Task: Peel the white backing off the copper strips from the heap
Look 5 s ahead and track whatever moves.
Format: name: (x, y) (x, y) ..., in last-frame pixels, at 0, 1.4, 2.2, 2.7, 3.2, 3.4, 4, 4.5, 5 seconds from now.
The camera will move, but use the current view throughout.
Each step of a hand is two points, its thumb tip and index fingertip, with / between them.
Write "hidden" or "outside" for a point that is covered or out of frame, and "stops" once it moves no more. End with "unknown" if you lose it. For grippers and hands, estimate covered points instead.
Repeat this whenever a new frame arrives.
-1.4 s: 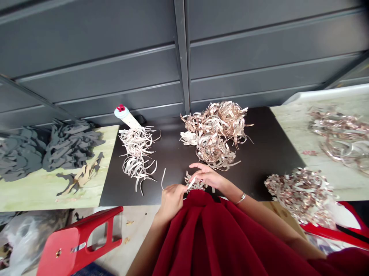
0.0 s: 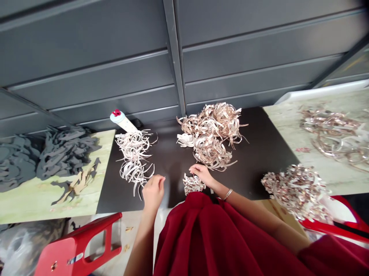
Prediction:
thin curved white-backed copper strip: hidden (225, 164) (190, 164) (175, 180) (183, 198) (183, 198) (187, 204) (188, 211) (190, 217)
left hand: (163, 179)/(163, 181) (146, 179)/(148, 178) (192, 175)/(194, 178) (188, 175)/(189, 176) (188, 178)/(191, 185) (187, 177)/(192, 183) (188, 177)/(193, 180) (190, 182)/(196, 187) (191, 186)/(197, 194)
right hand: (191, 169)/(190, 172) (219, 172)/(216, 170) (194, 162)/(192, 168) (193, 175)/(195, 179) (190, 180)/(195, 186) (188, 179)/(194, 185) (189, 177)/(195, 184) (193, 179)/(197, 187) (194, 181)/(198, 189)

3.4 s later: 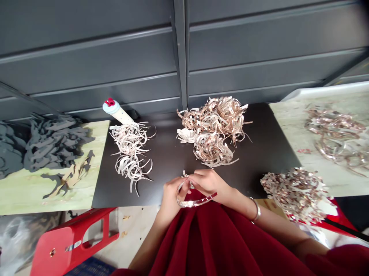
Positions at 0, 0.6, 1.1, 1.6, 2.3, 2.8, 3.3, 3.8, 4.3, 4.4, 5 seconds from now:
thin curved white-backed copper strip: (184, 204) (189, 211) (190, 220) (192, 226) (194, 232) (193, 233) (193, 232) (193, 229) (191, 233) (190, 235) (179, 243)
left hand: (189, 181)/(194, 186) (191, 182)/(195, 184) (193, 187)/(199, 192) (194, 193)/(199, 200) (195, 196)/(200, 198) (196, 196)/(201, 204) (196, 197)/(200, 207) (195, 194)/(200, 201) (194, 195)/(199, 205) stops
right hand: (190, 183)/(196, 189) (192, 181)/(197, 188) (196, 184)/(199, 193) (197, 186)/(200, 195) (197, 192)/(203, 199) (198, 190)/(203, 198) (198, 190)/(203, 198) (197, 191)/(202, 197) (200, 189)/(201, 195) (200, 188)/(200, 195) (197, 194)/(200, 196)

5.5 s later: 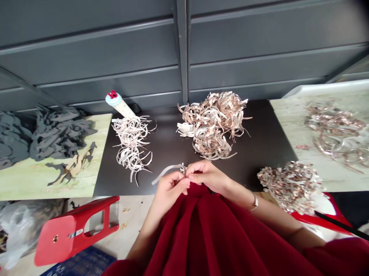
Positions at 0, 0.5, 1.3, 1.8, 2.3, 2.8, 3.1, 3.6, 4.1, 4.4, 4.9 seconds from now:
thin curved white-backed copper strip: (176, 166) (188, 161) (186, 160) (175, 165) (180, 171) (173, 165) (174, 169) (179, 177) (184, 168) (184, 162) (182, 171)
left hand: (191, 178)/(187, 190) (184, 180)/(184, 190) (187, 184)/(188, 188) (190, 185)/(185, 169) (191, 188)/(187, 179) (189, 176)/(182, 165) (186, 179)/(182, 169) (188, 184)/(186, 186) (186, 177)/(181, 179) (183, 176)/(183, 181) (186, 183)/(191, 179)
right hand: (188, 179)/(189, 181) (197, 174)/(194, 177) (191, 176)/(195, 182) (188, 179)/(183, 177) (200, 172)/(185, 174) (195, 172)/(185, 166) (199, 171)/(193, 166) (204, 167)/(198, 163) (214, 161)/(218, 159) (219, 150)/(222, 148) (225, 140)/(222, 144)

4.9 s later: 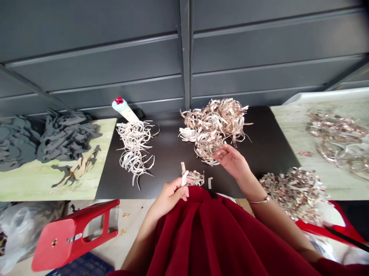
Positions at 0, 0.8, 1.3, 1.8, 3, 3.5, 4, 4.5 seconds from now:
thin curved white-backed copper strip: (184, 175) (173, 182) (178, 180) (180, 206) (182, 213) (183, 214) (185, 212) (188, 212)
left hand: (188, 186)/(193, 182) (181, 182)/(184, 177) (172, 186)/(175, 190) (185, 174)/(188, 175) (187, 176)/(192, 185) (191, 177)/(195, 186) (187, 175)/(192, 183) (185, 178)/(188, 187)
right hand: (226, 145)/(223, 149) (190, 172)/(188, 173) (197, 160)/(197, 155) (192, 170)/(191, 169) (191, 174)/(196, 182) (197, 172)/(199, 181) stops

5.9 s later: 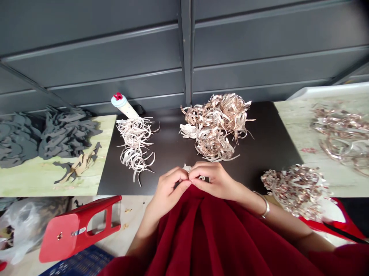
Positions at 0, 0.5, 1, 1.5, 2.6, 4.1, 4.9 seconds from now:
thin curved white-backed copper strip: (189, 179) (190, 186) (193, 159) (195, 157) (182, 162) (169, 165) (167, 165)
left hand: (190, 180)/(187, 187) (188, 186)/(187, 196) (185, 185)/(188, 190) (187, 183)/(194, 183) (193, 180)/(196, 172) (176, 175)/(176, 171) (183, 173)/(182, 168)
right hand: (191, 179)/(193, 186) (193, 186)/(195, 190) (197, 191)/(190, 186) (196, 183)/(190, 182) (194, 179)/(188, 181) (197, 168)/(196, 169) (183, 171)/(186, 178)

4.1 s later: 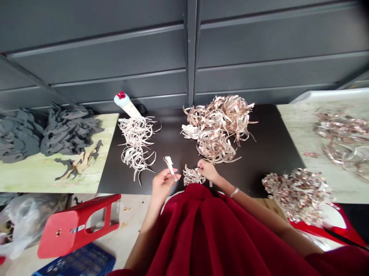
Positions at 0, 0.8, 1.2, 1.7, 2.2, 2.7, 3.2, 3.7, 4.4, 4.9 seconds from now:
thin curved white-backed copper strip: (170, 165) (168, 165) (163, 185) (159, 206) (158, 215) (159, 222) (159, 220) (160, 223) (160, 220) (159, 215)
left hand: (177, 175)/(177, 172) (185, 173)/(184, 168) (185, 188)/(177, 181) (187, 195)/(178, 198) (189, 199)/(182, 203) (192, 203)/(187, 213) (191, 201)/(186, 210) (191, 204)/(192, 217) (190, 201)/(188, 209) (189, 198)/(186, 204)
right hand: (198, 169)/(197, 170) (185, 172)/(188, 178) (189, 176)/(192, 184) (197, 186)/(195, 185) (197, 189)/(184, 189) (200, 191)/(179, 189) (201, 193)/(180, 193) (201, 193)/(170, 186) (200, 189)/(172, 183) (195, 190)/(193, 194)

